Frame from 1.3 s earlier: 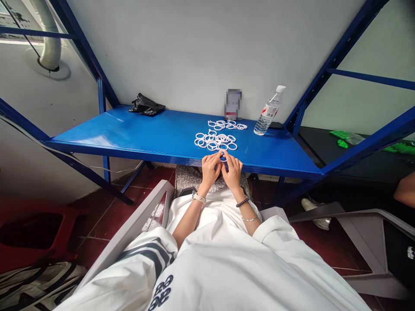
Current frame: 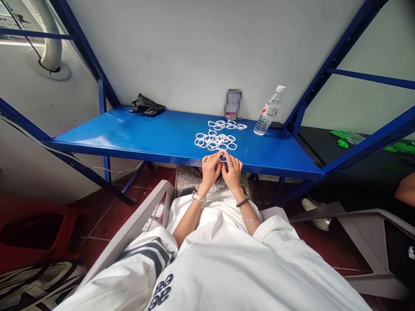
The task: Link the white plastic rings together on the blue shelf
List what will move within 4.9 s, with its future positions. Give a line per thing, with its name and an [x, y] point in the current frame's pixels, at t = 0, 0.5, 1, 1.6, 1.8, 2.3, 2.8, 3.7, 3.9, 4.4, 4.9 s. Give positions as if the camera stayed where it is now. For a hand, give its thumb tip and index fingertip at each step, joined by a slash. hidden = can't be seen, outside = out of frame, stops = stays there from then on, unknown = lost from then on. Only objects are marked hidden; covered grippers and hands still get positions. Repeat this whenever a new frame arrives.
right hand: [223, 162]/[222, 149] [223, 162]/[222, 149] [223, 163]/[222, 149] [222, 163]/[223, 151] [222, 162]/[222, 152] [222, 161]/[220, 157] [227, 160]/[223, 167] [230, 159]/[224, 167] [230, 159]/[224, 166] [229, 159]/[222, 162] [229, 159]/[222, 162]

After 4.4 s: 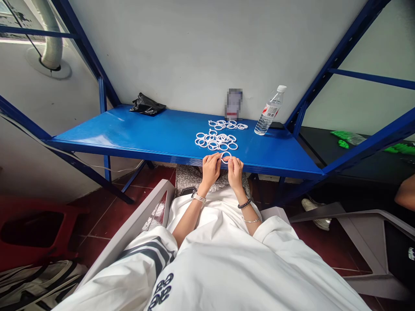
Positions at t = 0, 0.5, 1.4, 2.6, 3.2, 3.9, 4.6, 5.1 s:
right hand: [230, 159]/[223, 162] [230, 159]/[222, 161] [230, 160]/[226, 160] [231, 160]/[227, 156] [231, 159]/[227, 152] [231, 159]/[226, 159] stops

